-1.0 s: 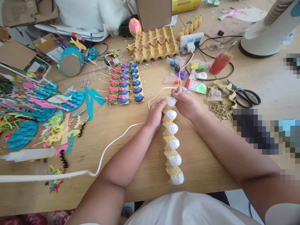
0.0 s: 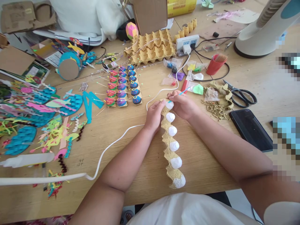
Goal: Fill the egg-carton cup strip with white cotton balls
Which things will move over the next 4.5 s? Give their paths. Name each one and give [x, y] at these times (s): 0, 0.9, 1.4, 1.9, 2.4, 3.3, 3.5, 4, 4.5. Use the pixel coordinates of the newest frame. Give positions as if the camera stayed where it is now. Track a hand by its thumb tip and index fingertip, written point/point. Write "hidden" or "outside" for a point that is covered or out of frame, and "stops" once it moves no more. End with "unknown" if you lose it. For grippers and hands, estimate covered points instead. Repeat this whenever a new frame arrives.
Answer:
egg-carton strip with white tops: [172, 143] [171, 140] [172, 140] [172, 141] [172, 141] [171, 138] [171, 134] [169, 135] [168, 136]
left hand: [167, 97]/[167, 105] [161, 96]/[166, 98] [162, 96]/[165, 98] [162, 97]/[166, 101] [162, 96]/[165, 102] [158, 95]/[162, 100] [156, 94]/[162, 97] stops
right hand: [167, 99]/[177, 98] [165, 97]/[175, 98] [165, 98]/[175, 99] [165, 98]/[174, 99] [165, 99]/[174, 99] [166, 97]/[175, 98] [164, 98]/[172, 99] [162, 100]/[170, 100] [165, 96]/[173, 98]

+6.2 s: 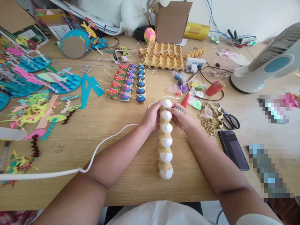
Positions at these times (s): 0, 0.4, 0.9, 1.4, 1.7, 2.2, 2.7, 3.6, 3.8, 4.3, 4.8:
thin blue sculpting tool: [178, 109] [179, 109] [179, 110] [182, 109] [180, 108] hidden hidden [181, 110] [181, 110] [185, 109] [183, 112]
left hand: [163, 96]/[166, 104] [163, 97]/[165, 104] [162, 97]/[165, 104] [161, 96]/[167, 103] [165, 100]/[169, 104] [168, 99]/[169, 104] [170, 99]/[169, 105] [166, 98]/[168, 105] [168, 98]/[169, 105] [166, 98]/[168, 103] [164, 98]/[166, 105]
right hand: [165, 109]/[170, 108] [165, 108]/[168, 108] [167, 108]/[169, 108] [172, 108]/[171, 106] [174, 103]/[170, 105] [174, 101]/[170, 106] [174, 102]/[170, 106] [170, 104]/[171, 108] [170, 104]/[171, 108] [174, 101]/[171, 106] [173, 101]/[171, 111]

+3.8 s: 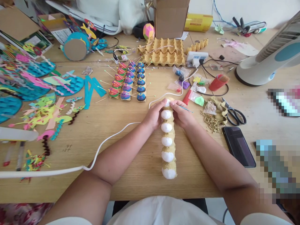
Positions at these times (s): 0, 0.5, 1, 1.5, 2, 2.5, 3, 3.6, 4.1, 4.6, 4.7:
egg-carton strip with white tops: [168, 137] [171, 133] [164, 135] [162, 135] [166, 134] [166, 134] [166, 134] [166, 132] [167, 138] [167, 147] [167, 147]
thin blue sculpting tool: [182, 107] [186, 106] [184, 109] [180, 104] [176, 103] [179, 105] [178, 104] [180, 99] [180, 106] [184, 111] [184, 111]
left hand: [168, 96]/[170, 102] [166, 95]/[169, 100] [164, 95]/[166, 103] [163, 94]/[167, 104] [165, 96]/[168, 101] [165, 96]/[167, 101] [165, 95]/[167, 101] [163, 96]/[164, 102] [166, 100]/[166, 106] [165, 107]/[166, 112] [165, 107]/[166, 112]
right hand: [170, 101]/[172, 105] [174, 98]/[172, 103] [173, 98]/[172, 108] [174, 105]/[176, 103] [166, 103]/[171, 104] [167, 103]/[175, 106] [169, 102]/[175, 105] [180, 95]/[184, 100] [179, 97]/[185, 103] [181, 109]/[183, 111] [179, 110]/[182, 112]

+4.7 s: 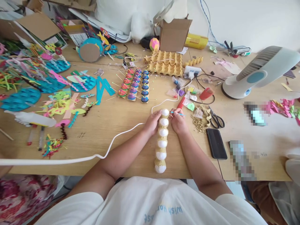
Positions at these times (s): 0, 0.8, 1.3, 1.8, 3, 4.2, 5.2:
left hand: [163, 108]/[164, 113] [162, 106]/[165, 110] [164, 108]/[166, 111] [160, 105]/[166, 110] stops
right hand: [174, 112]/[176, 114] [171, 112]/[174, 115] [173, 111]/[175, 114] [171, 112]/[173, 114] [168, 111]/[171, 113] [168, 113]/[171, 115] [167, 114]/[170, 116]

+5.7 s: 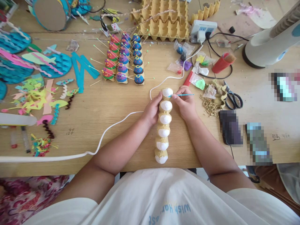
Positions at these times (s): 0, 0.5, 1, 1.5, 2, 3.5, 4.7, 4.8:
egg-carton strip with white tops: [164, 126] [164, 126] [166, 126] [172, 125] [173, 126] stops
left hand: [161, 86]/[168, 92] [163, 86]/[169, 93] [164, 88]/[167, 94] [164, 88]/[169, 91] [166, 89]/[170, 94] [165, 93]/[165, 98] [169, 92]/[168, 97] [169, 93]/[167, 97]
right hand: [172, 95]/[176, 96] [172, 95]/[177, 98] [172, 97]/[176, 99] [172, 97]/[178, 99] [172, 95]/[178, 98] [173, 96]/[178, 99] [181, 92]/[183, 96] [180, 92]/[183, 96]

